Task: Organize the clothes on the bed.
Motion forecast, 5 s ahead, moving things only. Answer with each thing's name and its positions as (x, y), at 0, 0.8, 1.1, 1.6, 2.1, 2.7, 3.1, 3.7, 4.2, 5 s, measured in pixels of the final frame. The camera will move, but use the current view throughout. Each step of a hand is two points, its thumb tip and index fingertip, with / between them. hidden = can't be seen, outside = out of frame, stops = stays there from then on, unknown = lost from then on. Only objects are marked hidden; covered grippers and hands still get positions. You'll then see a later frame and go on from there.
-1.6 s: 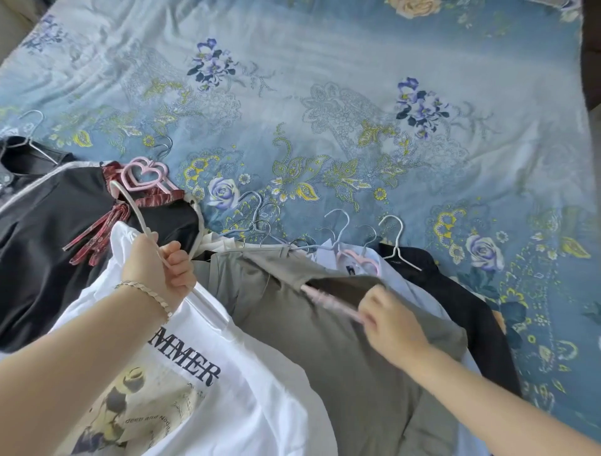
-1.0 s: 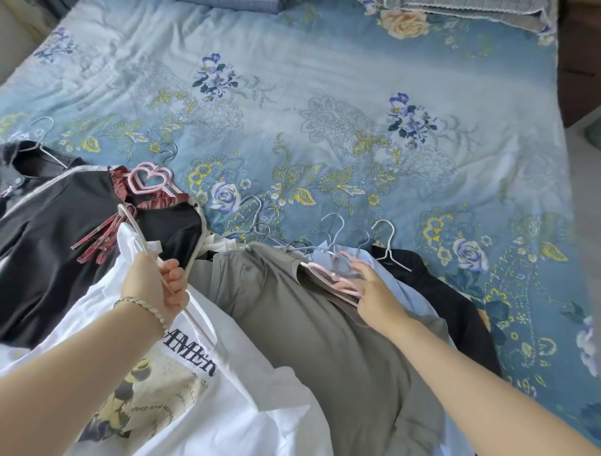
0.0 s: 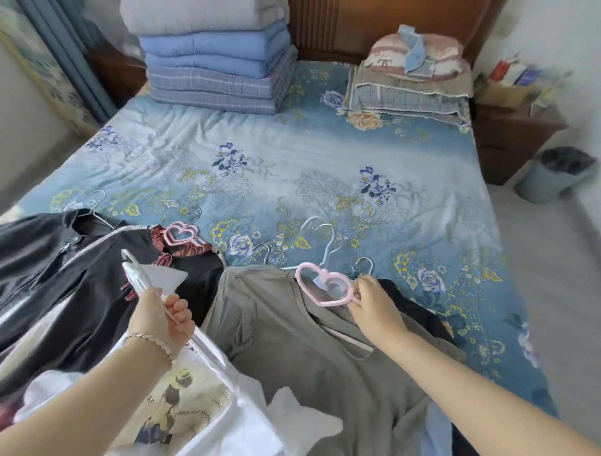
white SUMMER print T-shirt on hanger: (193, 400) outside outside (276, 450) (319, 369) (292, 316) (290, 322) (280, 337) (300, 274) (315, 245)
olive T-shirt bunch on pink heart hanger: (329, 367) outside outside outside (490, 359) (463, 310) (462, 323) stops
left hand: (174, 289)/(169, 302) (6, 323)/(45, 310) (34, 284)/(136, 240) (326, 259)/(348, 268) (341, 249)/(354, 258) (336, 252)/(349, 259) (342, 244)/(355, 254) (280, 245)/(254, 231) (269, 240)/(242, 218) (278, 226)/(264, 209)

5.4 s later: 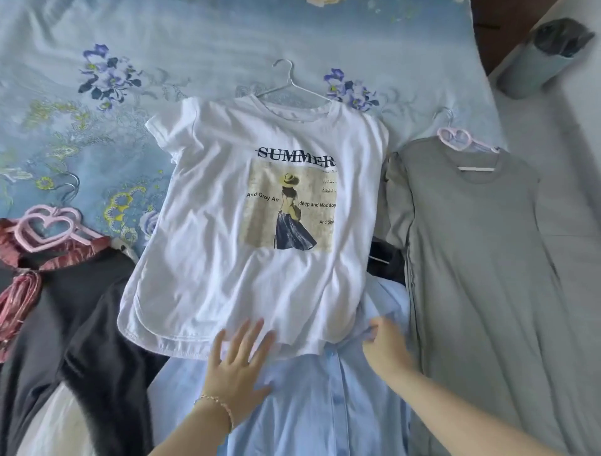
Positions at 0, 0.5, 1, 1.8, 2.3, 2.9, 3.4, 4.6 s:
white SUMMER print T-shirt on hanger: (268, 226) (274, 204) (279, 201) (119, 196) stops
light blue button shirt on hanger: (300, 404) (316, 392) (317, 384) (317, 396) outside hidden hidden hidden
black jacket on white hanger: (387, 263) (387, 263) (387, 263) (351, 298) (480, 426) hidden hidden hidden
left hand: (273, 403)/(269, 329) (249, 240)/(246, 244) (305, 274)/(292, 230) (313, 340)/(298, 347) outside unknown
right hand: (371, 337)/(367, 326) (386, 308)/(387, 282) (338, 285)/(352, 294) (360, 270)/(368, 282) (436, 341)/(456, 405) unknown

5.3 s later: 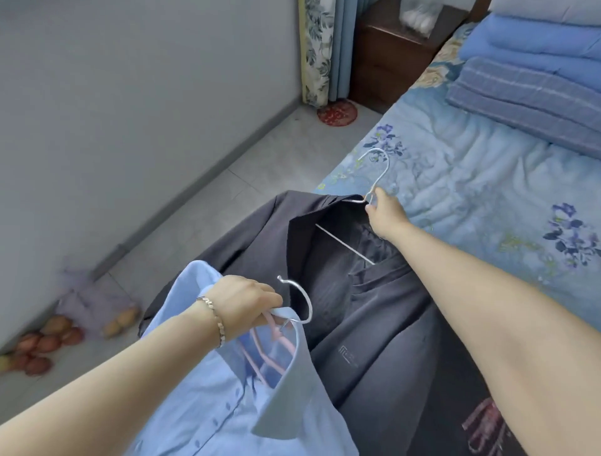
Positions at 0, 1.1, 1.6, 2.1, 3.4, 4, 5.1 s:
light blue button shirt on hanger: (235, 404) outside outside outside (391, 434) stops
black jacket on white hanger: (347, 320) (303, 332) stops
left hand: (270, 315)/(255, 323) outside/(324, 441) unknown

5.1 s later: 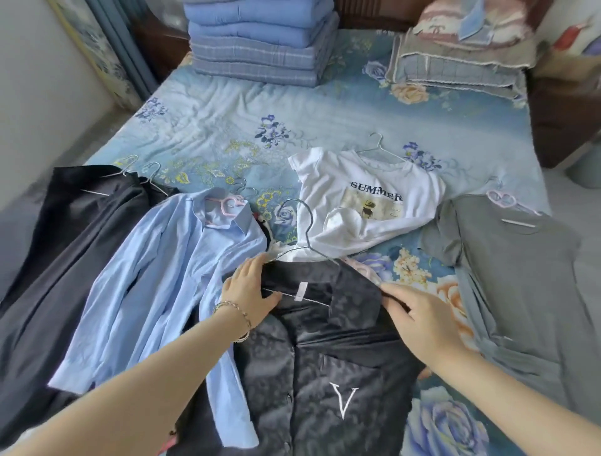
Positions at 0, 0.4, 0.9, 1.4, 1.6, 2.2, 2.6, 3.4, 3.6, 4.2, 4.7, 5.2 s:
black satin shirt with V logo on hanger: (315, 376) (378, 384) (274, 222) outside outside (138, 322) (163, 310) (179, 264) (177, 282) stops
white button shirt on hanger: (287, 305) (287, 305) (287, 305) (287, 305) (287, 305) (287, 305) (287, 305) (287, 305) (287, 305) (287, 305) (323, 342) (330, 343)
left hand: (279, 287)/(265, 249) (271, 284)/(267, 246) outside unknown
right hand: (383, 298)/(368, 285) (529, 242)/(505, 224) outside unknown

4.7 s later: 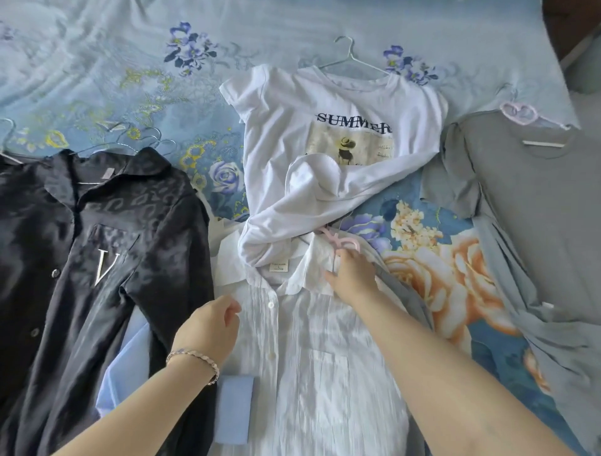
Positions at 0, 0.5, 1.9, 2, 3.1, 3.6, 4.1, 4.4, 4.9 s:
white button shirt on hanger: (305, 367) (316, 383) hidden hidden outside (70, 292) stops
gray scoop-neck T-shirt on pink bow hanger: (399, 287) (399, 287) (399, 287) (399, 287) (399, 287) (399, 287) (399, 287) (303, 374) (316, 376)
left hand: (228, 306)/(238, 304) (238, 294)/(238, 263) unknown
right hand: (323, 267)/(339, 247) (356, 287)/(360, 302) unknown

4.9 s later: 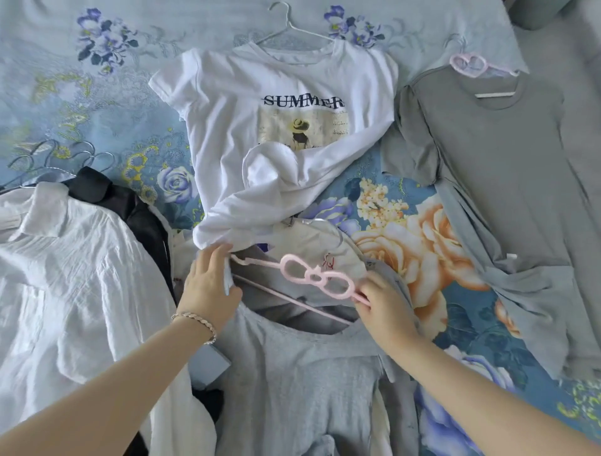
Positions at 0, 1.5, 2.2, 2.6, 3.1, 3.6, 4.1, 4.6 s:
gray scoop-neck T-shirt on pink bow hanger: (300, 376) hidden hidden hidden hidden hidden outside (580, 358)

